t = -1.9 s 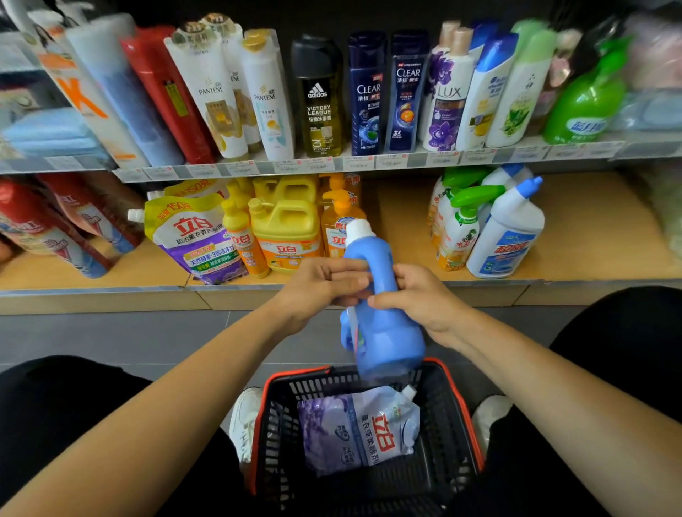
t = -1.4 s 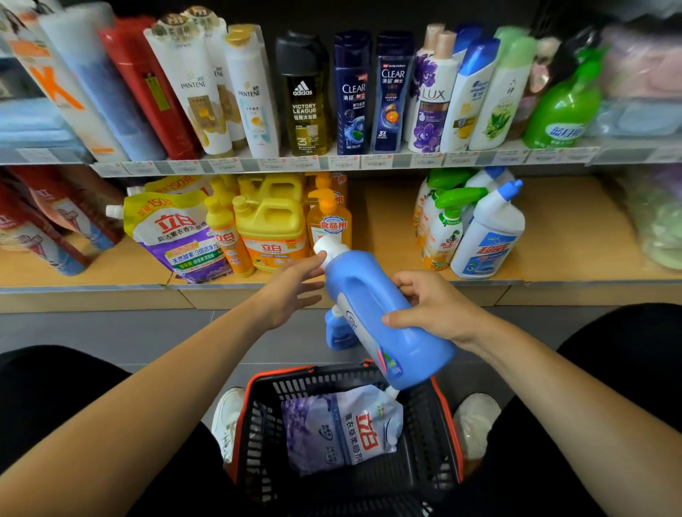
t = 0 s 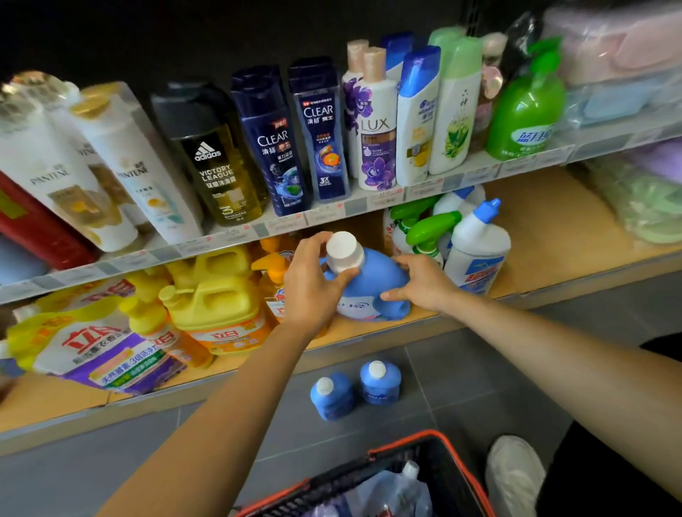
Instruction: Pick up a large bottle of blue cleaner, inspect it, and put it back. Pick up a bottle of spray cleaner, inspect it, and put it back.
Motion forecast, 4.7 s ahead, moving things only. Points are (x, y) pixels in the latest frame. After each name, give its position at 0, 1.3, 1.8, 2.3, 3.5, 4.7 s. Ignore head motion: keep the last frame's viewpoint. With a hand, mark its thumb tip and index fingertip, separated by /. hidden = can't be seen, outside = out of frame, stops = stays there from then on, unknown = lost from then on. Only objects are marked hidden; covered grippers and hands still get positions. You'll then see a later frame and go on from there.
large blue detergent bottle: (368, 282) (329, 260) (339, 246) stops
small blue bottle with white cap: (331, 397) (331, 397) (334, 396) (331, 398) (329, 330) (349, 291)
small blue bottle with white cap: (379, 382) (379, 382) (372, 386) (376, 388) (375, 298) (401, 335)
white and orange spray bottle with green trigger: (429, 240) (429, 240) (429, 240) (429, 240) (429, 240) (422, 268)
left hand: (354, 269)/(331, 236) (299, 295)/(296, 274) (336, 406)/(332, 377) (329, 398)/(326, 377) (326, 310)/(326, 290) (346, 297)/(347, 256)
right hand: (382, 299)/(390, 274) (351, 262)/(371, 226) (375, 389)/(368, 357) (390, 375)/(383, 369) (384, 269)/(378, 252) (426, 246)/(414, 220)

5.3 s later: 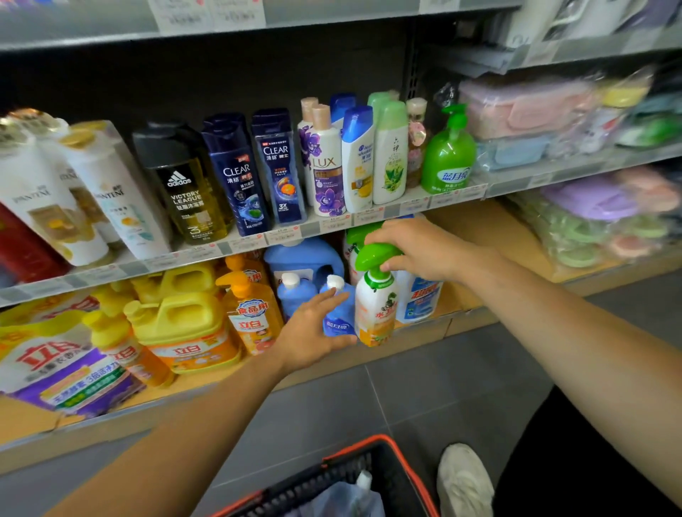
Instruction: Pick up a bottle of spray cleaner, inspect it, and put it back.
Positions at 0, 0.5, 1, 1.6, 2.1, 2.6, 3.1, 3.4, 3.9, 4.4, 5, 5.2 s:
white and orange spray bottle with green trigger: (375, 298) (356, 330) (307, 349) (272, 362) (272, 345) (283, 359) (279, 361) (280, 359) (289, 351) (307, 364) (307, 354) (309, 342)
left hand: (355, 339)/(347, 294) (356, 357)/(348, 313) (309, 368)/(307, 341) (282, 389)/(277, 347) (280, 377)/(273, 321) (282, 381)/(291, 349) (278, 377)/(291, 344) (281, 381)/(291, 339) (311, 379)/(277, 328) (325, 390)/(300, 346) (318, 368)/(299, 340) (303, 379)/(324, 361)
right hand: (380, 268)/(365, 243) (385, 259)/(380, 250) (346, 267)/(333, 263) (336, 287)/(330, 289) (338, 278)/(329, 273) (338, 279)/(337, 258) (342, 280)/(338, 261) (355, 275)/(339, 257) (309, 308)/(306, 295) (311, 295)/(294, 295) (315, 287)/(311, 289) (334, 261)/(317, 265)

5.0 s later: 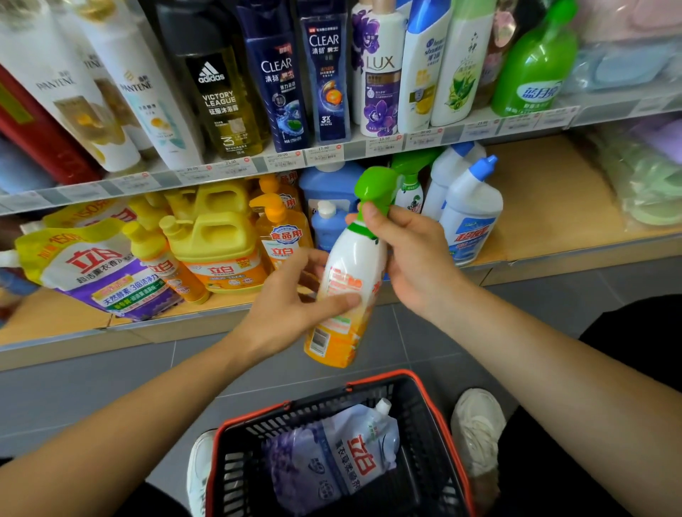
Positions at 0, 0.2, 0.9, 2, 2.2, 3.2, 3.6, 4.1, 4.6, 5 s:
white and orange spray bottle with green trigger: (351, 279) (356, 265) (362, 270) (319, 219) (323, 211) (341, 210) (334, 246) (337, 262) (329, 279) (322, 288)
left hand: (358, 297)/(336, 268) (343, 305)/(362, 292) (374, 317)/(362, 292) (300, 248)/(328, 236) (317, 260)/(331, 240) (325, 273)/(309, 214) (308, 272)/(309, 223) (314, 282)/(319, 242) (331, 280)/(320, 252) (313, 259)/(304, 270)
right hand: (360, 211)/(354, 214) (386, 181)/(364, 186) (372, 196)/(366, 209) (338, 278)/(355, 236) (348, 255)/(356, 227) (368, 243)/(344, 229) (364, 255)/(356, 211) (336, 303)/(347, 235) (328, 311)/(334, 243) (322, 319)/(322, 249)

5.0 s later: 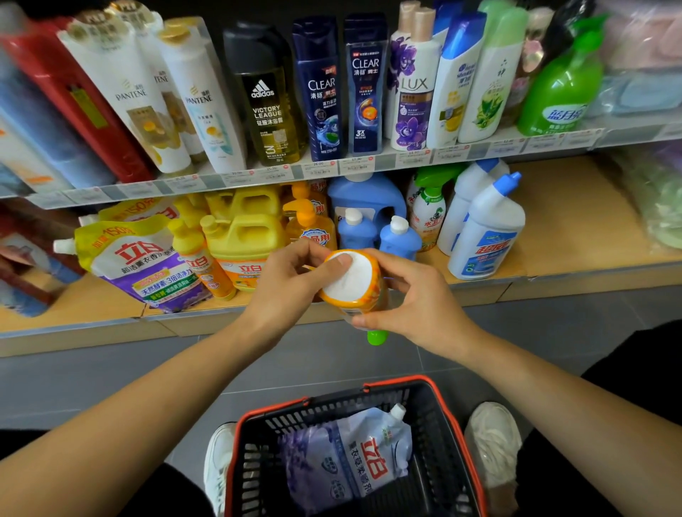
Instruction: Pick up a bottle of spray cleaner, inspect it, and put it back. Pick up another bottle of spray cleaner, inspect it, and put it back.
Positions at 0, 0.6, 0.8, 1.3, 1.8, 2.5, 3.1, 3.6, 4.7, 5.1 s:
white and orange spray bottle with green trigger: (353, 286) (353, 290) (344, 296) (305, 317) (304, 325) (388, 305) (319, 341) (335, 299) (345, 336) (339, 369)
white and orange spray bottle with green trigger: (428, 209) (428, 209) (428, 209) (428, 209) (428, 209) (428, 209) (428, 209) (424, 204) (432, 231) (447, 260)
left hand: (346, 258)/(337, 268) (355, 287)/(366, 266) (346, 277)/(346, 249) (350, 289)/(363, 271) (344, 292)/(351, 267) (354, 363)/(360, 352) (333, 285)/(331, 304) (342, 290)/(347, 298) (341, 321)/(338, 327) (376, 292)/(380, 286)
right hand: (351, 314)/(355, 250) (355, 302)/(358, 249) (359, 302)/(358, 248) (375, 264)/(365, 243) (378, 259)/(377, 230) (405, 232)/(398, 227) (403, 265)/(402, 261) (411, 212)/(424, 198) (430, 195)/(429, 203) (440, 249)/(445, 234)

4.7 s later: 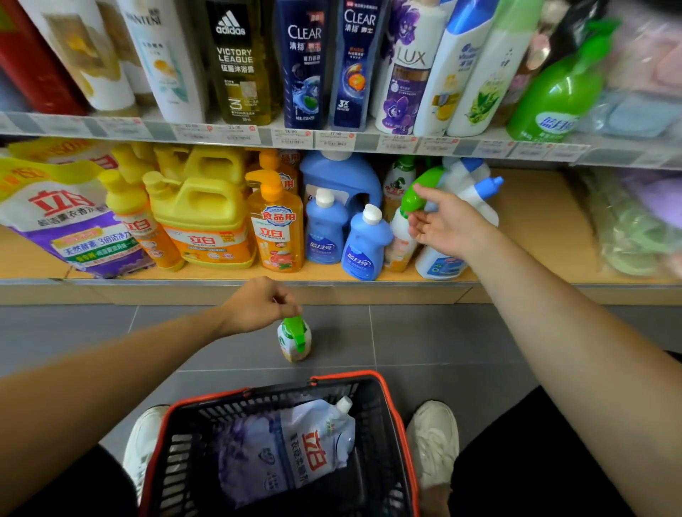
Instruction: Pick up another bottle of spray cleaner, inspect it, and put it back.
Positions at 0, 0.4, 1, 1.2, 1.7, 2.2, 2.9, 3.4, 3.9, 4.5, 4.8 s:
white and orange spray bottle with green trigger: (294, 337) (271, 389) stops
white and orange spray bottle with green trigger: (406, 226) (420, 263) (351, 335) (316, 339) (351, 323) (347, 326) (339, 352) (329, 355) (328, 329) (339, 330) (331, 324)
left hand: (297, 310)/(293, 315) (338, 285)/(344, 279) (347, 286)/(347, 272) (345, 292)/(344, 271) (311, 264)/(317, 262) (318, 282)/(323, 263) (307, 260)/(321, 235) (297, 253)/(320, 227) (337, 343)/(343, 288) (341, 322)/(353, 298) (354, 331)/(349, 291)
right hand: (410, 187)/(407, 195) (413, 247)/(420, 232) (377, 291)/(369, 251) (350, 299)/(345, 257) (339, 289)/(335, 256) (345, 291)/(338, 259) (361, 260)/(351, 236) (358, 253)/(346, 234) (370, 225)/(364, 217) (355, 245)/(366, 202) (341, 243)/(366, 208)

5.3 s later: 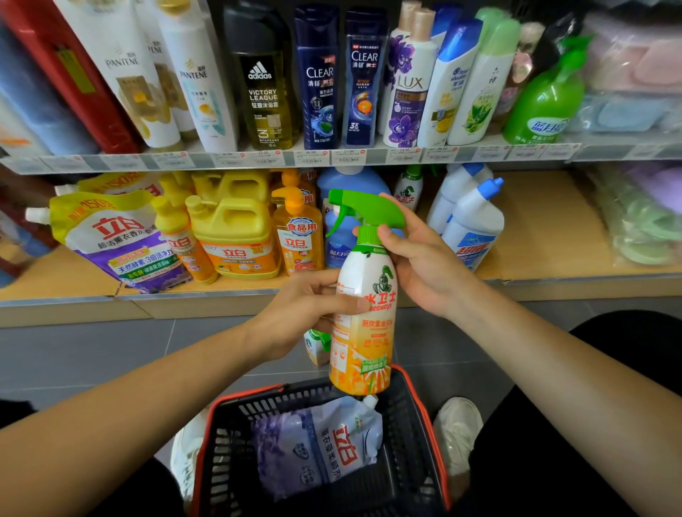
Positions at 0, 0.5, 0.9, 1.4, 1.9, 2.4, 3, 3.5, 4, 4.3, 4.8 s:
white and orange spray bottle with green trigger: (364, 302) (327, 263) (305, 237) (341, 249) (332, 277) (339, 278) (315, 256) (331, 274) (333, 256) (335, 239) (332, 234)
left hand: (365, 306)/(372, 285) (333, 258)/(328, 249) (297, 236)/(303, 237) (313, 262)/(307, 271) (335, 315)/(325, 254) (341, 309)/(328, 247) (325, 288)/(304, 235) (339, 292)/(331, 248) (328, 260)/(317, 225) (331, 250)/(334, 218) (318, 241)/(318, 216)
right hand: (375, 232)/(374, 197) (347, 280)/(350, 251) (322, 305)/(339, 251) (345, 259)/(362, 201) (331, 266)/(333, 231) (350, 245)/(342, 237) (342, 266)/(333, 242) (346, 254)/(342, 209) (354, 243)/(342, 237) (350, 247)/(349, 227) (341, 268)/(353, 219)

